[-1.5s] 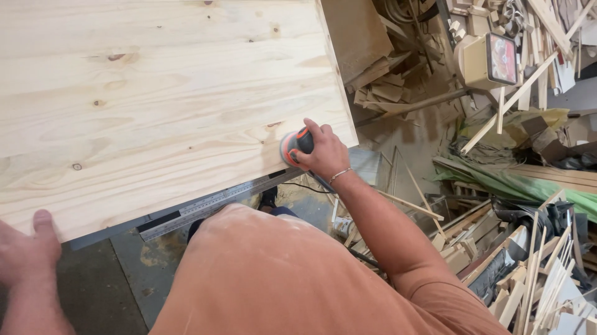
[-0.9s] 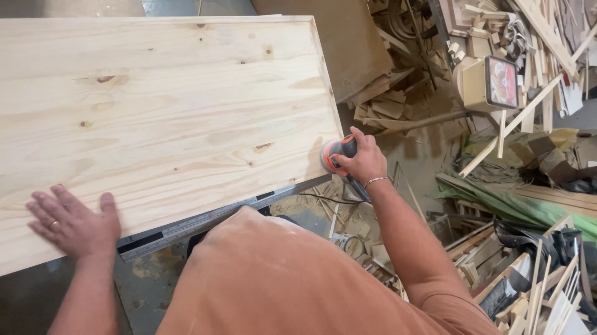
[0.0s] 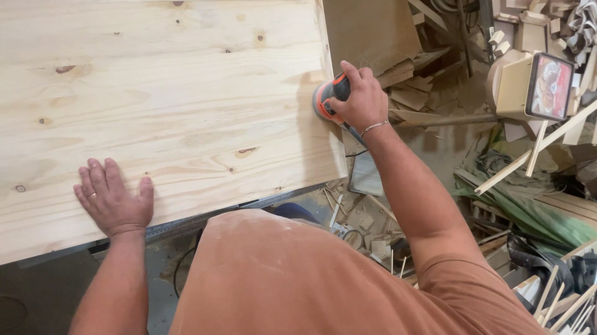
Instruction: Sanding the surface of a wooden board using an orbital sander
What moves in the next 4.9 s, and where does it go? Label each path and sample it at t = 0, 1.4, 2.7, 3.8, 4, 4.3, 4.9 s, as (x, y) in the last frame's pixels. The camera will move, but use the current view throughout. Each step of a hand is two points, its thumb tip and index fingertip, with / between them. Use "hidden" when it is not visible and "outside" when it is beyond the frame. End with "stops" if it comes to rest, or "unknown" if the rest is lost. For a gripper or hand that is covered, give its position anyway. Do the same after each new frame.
orange and grey orbital sander: (333, 98) (341, 132) (327, 61) (341, 143) (340, 129) (330, 101) (327, 69)
right hand: (332, 103)/(343, 65) (342, 141)/(346, 105) (328, 61)/(334, 22) (341, 151)/(346, 117) (340, 137)/(347, 102) (331, 107)/(337, 70) (328, 76)/(331, 35)

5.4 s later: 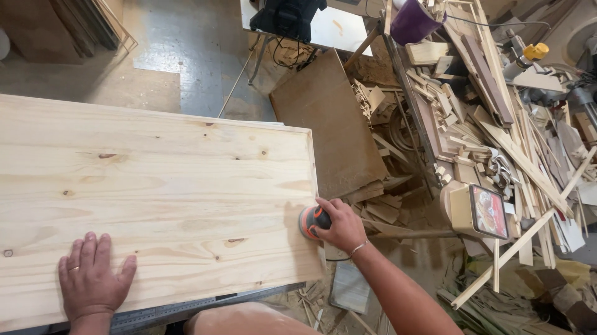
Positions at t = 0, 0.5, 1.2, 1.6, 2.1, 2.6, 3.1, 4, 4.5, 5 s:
orange and grey orbital sander: (315, 221) (304, 236) (294, 190) (291, 181) (296, 208) (286, 232) (279, 210) (272, 186) (275, 219) (267, 231)
right hand: (315, 230)/(318, 200) (304, 244)/(306, 214) (294, 195)/(296, 167) (291, 188)/(294, 159) (295, 216)/(297, 185) (285, 241)/(287, 211) (277, 218)/(279, 187) (273, 193)/(274, 162) (273, 228)/(276, 196) (265, 239)/(268, 207)

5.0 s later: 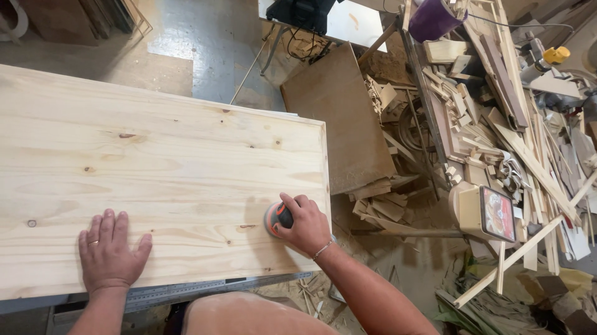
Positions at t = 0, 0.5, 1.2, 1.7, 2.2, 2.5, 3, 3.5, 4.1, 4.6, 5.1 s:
orange and grey orbital sander: (280, 219) (270, 192) (269, 184) (270, 232) (281, 268) (252, 271) (212, 246) (193, 213) (257, 197) (306, 208) (325, 238)
left hand: (146, 236)/(122, 214) (147, 237)/(122, 214) (147, 238)/(123, 215) (147, 239)/(121, 215) (152, 258)/(131, 226) (104, 262)/(84, 230) (49, 251)/(14, 221) (44, 249)/(11, 220) (43, 247)/(6, 221) (158, 235)/(133, 206) (281, 239)/(284, 208)
right hand: (278, 227)/(282, 196) (269, 200)/(272, 169) (271, 191)/(271, 160) (267, 241)/(273, 208) (279, 279)/(288, 244) (249, 282)/(259, 246) (210, 254)/(221, 218) (191, 217)/(205, 183) (258, 197)/(272, 169) (303, 212)/(319, 186) (322, 247)/(338, 219)

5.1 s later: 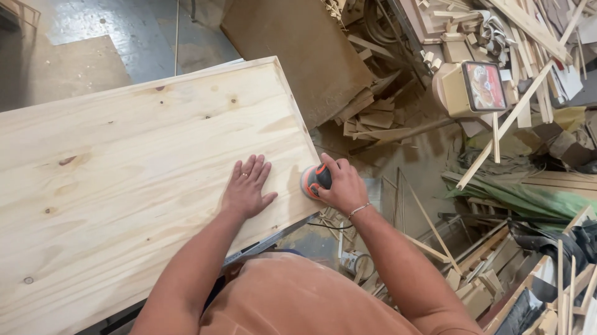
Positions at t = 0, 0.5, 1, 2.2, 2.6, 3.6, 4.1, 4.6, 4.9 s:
orange and grey orbital sander: (317, 181) (312, 162) (292, 162) (177, 213) (158, 218) (138, 232) (134, 217) (119, 238) (118, 223)
left hand: (277, 196)/(268, 165) (254, 181)/(233, 154) (244, 189)/(222, 162) (157, 253)/(121, 232) (148, 254)/(110, 236) (147, 254)/(108, 235) (144, 256)/(104, 237) (138, 255)/(104, 236) (138, 255)/(102, 236)
right hand: (317, 190)/(324, 156) (311, 170)/(318, 137) (296, 171)/(298, 135) (185, 222)/(164, 189) (169, 227)/(143, 195) (150, 241)/(119, 211) (145, 225)/(116, 193) (132, 246)/(97, 219) (128, 233)/(98, 200)

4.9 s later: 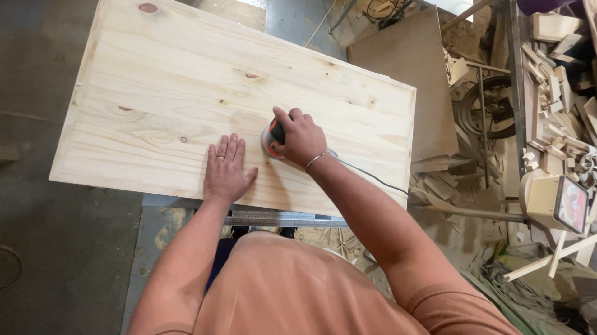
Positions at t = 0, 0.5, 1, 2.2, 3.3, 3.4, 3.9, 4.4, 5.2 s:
orange and grey orbital sander: (275, 137) (299, 143) (329, 166) (379, 181) (355, 184) (352, 182) (332, 190) (344, 206) (407, 199)
left hand: (258, 171)/(243, 142) (257, 171)/(242, 141) (259, 169)/(242, 141) (325, 208)/(326, 179) (191, 139)/(157, 114) (189, 140)/(153, 117) (207, 140)/(174, 116) (298, 201)/(289, 170) (365, 203)/(364, 173)
right hand: (276, 148)/(276, 113) (301, 152)/(305, 118) (328, 174)/(336, 142) (377, 186)/(394, 161) (356, 193)/(363, 163) (352, 194)/(359, 163) (332, 202)/(336, 171) (343, 217)/(353, 188) (405, 206)/(421, 183)

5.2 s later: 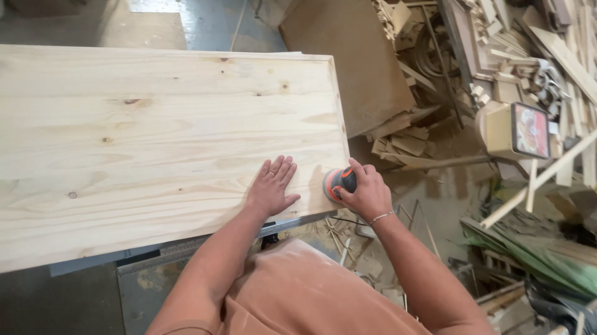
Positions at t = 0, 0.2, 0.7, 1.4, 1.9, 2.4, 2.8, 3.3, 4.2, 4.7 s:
orange and grey orbital sander: (340, 183) (331, 180) (275, 202) (188, 215) (235, 203) (305, 178) (333, 146) (337, 117) (331, 87) (338, 124)
left hand: (300, 199)/(294, 166) (281, 191)/(266, 161) (153, 190)/(114, 174) (46, 214)/(1, 192) (17, 226)/outside (73, 204)/(24, 193) (177, 168)/(143, 148) (178, 165)/(150, 146) stops
right hand: (339, 192)/(351, 162) (329, 190)/(337, 159) (274, 213)/(273, 178) (189, 227)/(192, 189) (233, 213)/(246, 177) (303, 184)/(321, 155) (331, 152)/(346, 123) (338, 121)/(347, 93) (335, 92)/(338, 67) (339, 130)/(347, 106)

